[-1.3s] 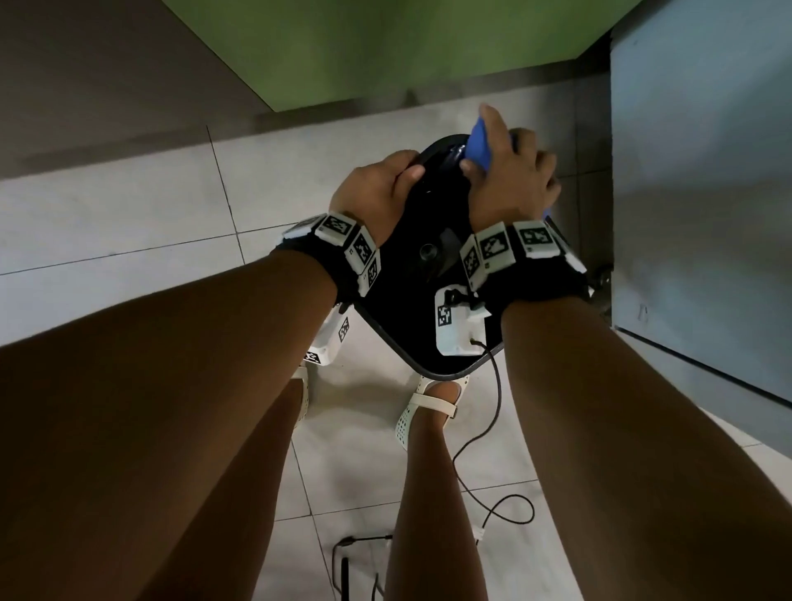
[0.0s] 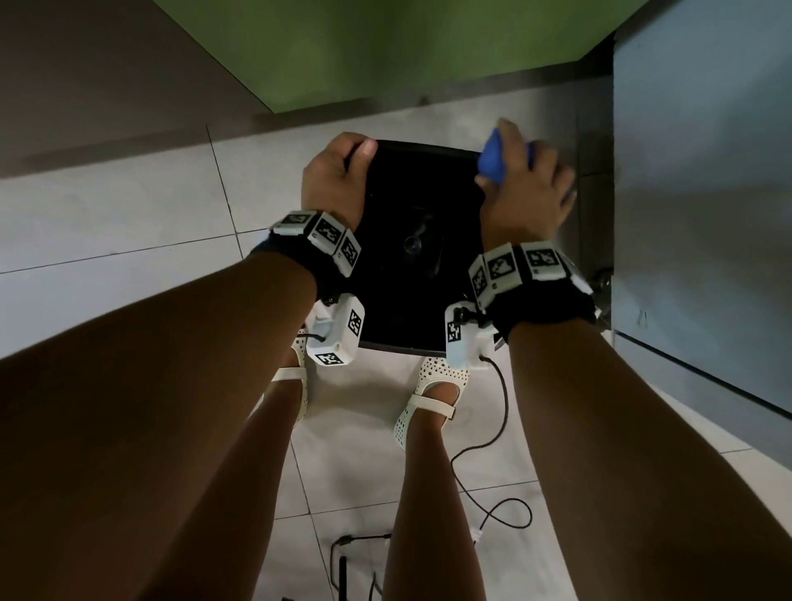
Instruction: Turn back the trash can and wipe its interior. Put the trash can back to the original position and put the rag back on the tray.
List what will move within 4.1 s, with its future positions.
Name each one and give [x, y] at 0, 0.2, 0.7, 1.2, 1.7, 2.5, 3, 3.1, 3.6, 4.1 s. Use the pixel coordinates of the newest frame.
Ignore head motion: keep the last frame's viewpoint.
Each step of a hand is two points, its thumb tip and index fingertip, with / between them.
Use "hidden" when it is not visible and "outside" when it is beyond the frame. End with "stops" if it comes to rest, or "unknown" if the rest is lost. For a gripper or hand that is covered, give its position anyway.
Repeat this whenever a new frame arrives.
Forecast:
blue rag: [495, 156] [488, 151] [474, 145] [417, 130] [498, 171] [446, 145] [529, 166] [532, 185] [540, 176] [456, 262]
left hand: [365, 140]/[372, 147] [361, 138]/[369, 144] [350, 146]/[361, 156] [400, 148]/[401, 147] [392, 156]/[395, 154] [366, 141]/[374, 150] [365, 137]/[371, 145] [361, 138]/[368, 145] [365, 133]/[359, 149] [226, 324]/[229, 329]
right hand: [477, 177]/[500, 121] [477, 169]/[498, 114] [455, 169]/[475, 108] [423, 147]/[410, 85] [485, 190]/[511, 137] [433, 170]/[437, 111] [509, 175]/[553, 134] [511, 189]/[562, 157] [524, 184]/[576, 143] [437, 279]/[448, 224]

